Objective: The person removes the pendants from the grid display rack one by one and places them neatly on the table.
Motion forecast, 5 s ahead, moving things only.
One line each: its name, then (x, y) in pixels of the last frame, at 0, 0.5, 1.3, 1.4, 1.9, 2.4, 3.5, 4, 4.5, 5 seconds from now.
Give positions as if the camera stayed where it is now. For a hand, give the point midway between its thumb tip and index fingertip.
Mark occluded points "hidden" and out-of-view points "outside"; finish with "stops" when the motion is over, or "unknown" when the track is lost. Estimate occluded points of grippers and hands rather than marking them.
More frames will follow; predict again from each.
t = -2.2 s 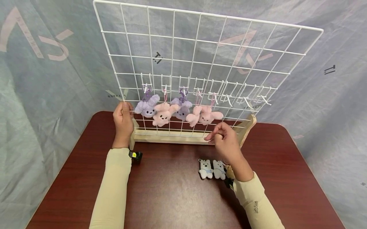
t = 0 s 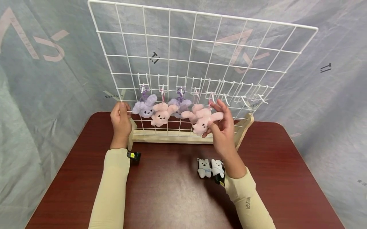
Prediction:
pink plush bunny pendant: (203, 122) (206, 123) (207, 125) (208, 126) (205, 130) (205, 131) (200, 137) (201, 139) (198, 146) (194, 151)
right hand: (214, 111) (215, 114) (216, 117) (216, 118) (216, 119) (215, 123) (207, 128) (208, 131) (201, 137) (195, 145)

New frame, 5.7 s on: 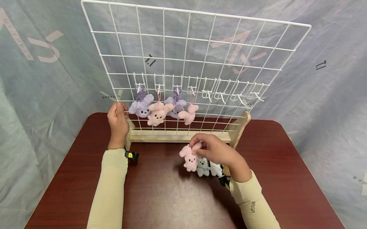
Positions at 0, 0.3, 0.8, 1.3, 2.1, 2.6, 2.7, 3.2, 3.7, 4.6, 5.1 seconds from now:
pink plush bunny pendant: (191, 158) (190, 159) (191, 163) (190, 164) (190, 166) (191, 165) (192, 164) (191, 164) (191, 164) (193, 162) (195, 163)
right hand: (192, 151) (194, 152) (195, 155) (194, 156) (193, 159) (195, 160) (196, 160) (198, 159) (201, 161) (198, 155) (195, 143)

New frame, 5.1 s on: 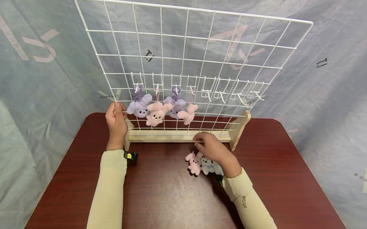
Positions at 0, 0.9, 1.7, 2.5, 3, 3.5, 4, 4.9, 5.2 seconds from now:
pink plush bunny pendant: (188, 114) (188, 114) (188, 114) (184, 123) (184, 125) (182, 128) (182, 130) stops
right hand: (195, 143) (191, 116) (186, 113) (192, 115) (192, 114) (191, 117) (191, 117) (191, 120) (191, 123)

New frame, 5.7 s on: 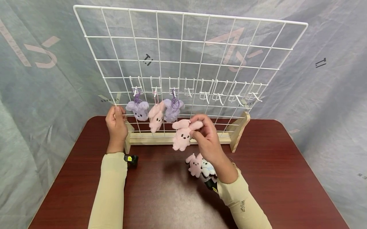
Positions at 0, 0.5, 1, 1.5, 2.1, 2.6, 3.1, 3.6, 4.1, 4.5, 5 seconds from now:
pink plush bunny pendant: (182, 135) (182, 136) (183, 135) (160, 191) (148, 206) (143, 211) (143, 201) (151, 174) (169, 163) (174, 163) (177, 163)
right hand: (192, 128) (191, 129) (189, 126) (179, 141) (150, 206) (146, 215) (146, 201) (150, 176) (162, 156) (170, 152) (173, 152)

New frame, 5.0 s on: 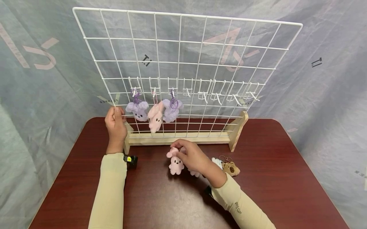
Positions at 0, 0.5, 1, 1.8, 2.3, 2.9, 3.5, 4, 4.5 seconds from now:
pink plush bunny pendant: (176, 162) (179, 164) (181, 165) (181, 167) (180, 167) (180, 169) (180, 165) stops
right hand: (172, 151) (173, 151) (177, 155) (177, 158) (180, 158) (175, 158) (173, 132) (172, 121) (167, 117)

